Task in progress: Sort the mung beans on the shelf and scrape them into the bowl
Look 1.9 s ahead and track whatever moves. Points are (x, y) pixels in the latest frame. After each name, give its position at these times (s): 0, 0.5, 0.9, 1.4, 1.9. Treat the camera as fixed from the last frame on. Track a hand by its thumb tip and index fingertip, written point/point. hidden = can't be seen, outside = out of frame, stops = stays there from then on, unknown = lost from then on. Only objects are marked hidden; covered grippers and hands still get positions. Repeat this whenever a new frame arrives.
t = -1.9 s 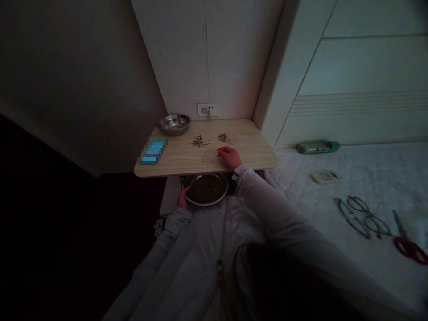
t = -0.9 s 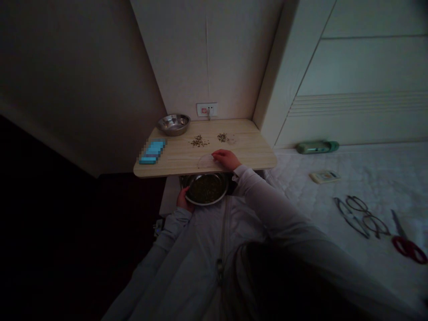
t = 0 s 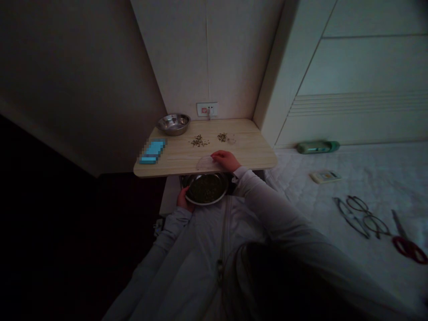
clear round plastic lid: (206, 161) (206, 164) (205, 164) (207, 157) (229, 145)
right hand: (213, 157)/(211, 158) (212, 158)/(210, 159) (212, 159)/(210, 160) (215, 155)/(215, 156) (237, 146)/(238, 147)

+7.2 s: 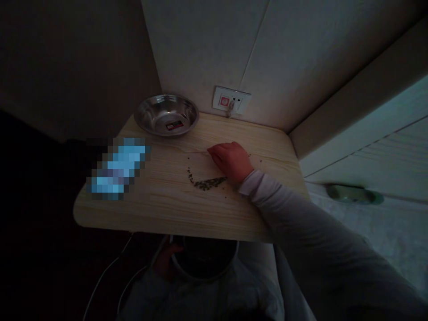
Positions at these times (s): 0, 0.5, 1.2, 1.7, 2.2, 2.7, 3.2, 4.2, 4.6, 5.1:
clear round plastic lid: (204, 165) (190, 171) (205, 183) (248, 187) (237, 176) (234, 184) (231, 188) (230, 197) (228, 200) (229, 201)
left hand: (184, 245)/(185, 239) (185, 246)/(187, 238) (185, 247)/(186, 242) (185, 250)/(192, 239) (185, 254)/(188, 243) (184, 254)/(188, 244) (190, 251)/(195, 237) stops
right hand: (212, 155)/(209, 154) (206, 178)/(199, 175) (222, 185)/(214, 180) (263, 186)/(258, 179) (249, 177)/(245, 169) (247, 184)/(241, 177) (246, 188)/(240, 182) (246, 196)/(239, 192) (245, 200)/(238, 196) (246, 200)/(238, 197)

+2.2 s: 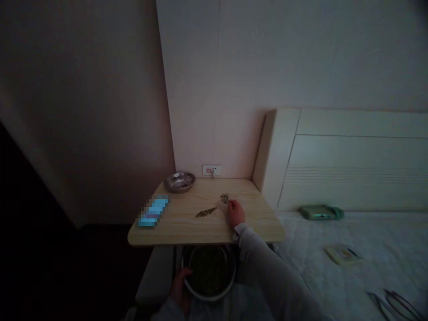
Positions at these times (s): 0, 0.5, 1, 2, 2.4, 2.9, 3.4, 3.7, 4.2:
clear round plastic lid: (223, 205) (222, 209) (220, 211) (220, 216) (219, 218) (220, 218) (219, 221) (218, 221) (216, 230)
right hand: (229, 202)/(227, 200) (228, 207)/(225, 205) (228, 209)/(225, 207) (229, 212)/(225, 212) (228, 214)/(224, 214) (228, 214)/(225, 214) (228, 216)/(225, 216) (227, 217)/(224, 217) (225, 225)/(221, 225)

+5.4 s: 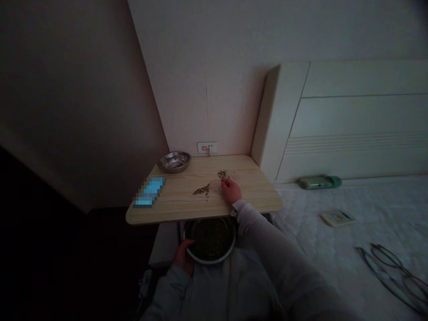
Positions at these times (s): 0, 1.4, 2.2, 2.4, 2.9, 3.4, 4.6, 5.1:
clear round plastic lid: (217, 185) (210, 195) (210, 193) (209, 197) stops
right hand: (223, 183)/(220, 181) (215, 190)/(212, 190) (216, 190)/(213, 190) (216, 192)/(213, 191) stops

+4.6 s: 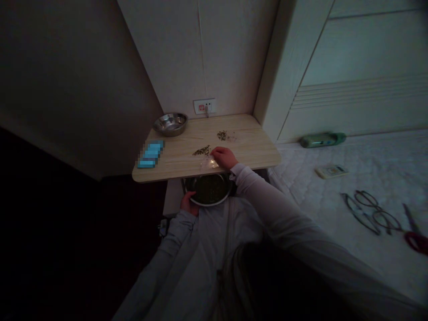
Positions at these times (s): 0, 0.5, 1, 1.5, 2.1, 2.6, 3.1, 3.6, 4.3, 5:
clear round plastic lid: (209, 162) (207, 160) (207, 165) (216, 150) (216, 149) (214, 153) (212, 156) (212, 157) (221, 160) (216, 159)
right hand: (213, 154)/(210, 156) (214, 153)/(211, 155) (211, 155)/(210, 158) (222, 146)/(219, 146) (224, 148)/(220, 144) (224, 150)/(218, 148) (222, 153)/(217, 151) (222, 154)/(216, 153) (230, 157)/(226, 155) (225, 155)/(220, 154)

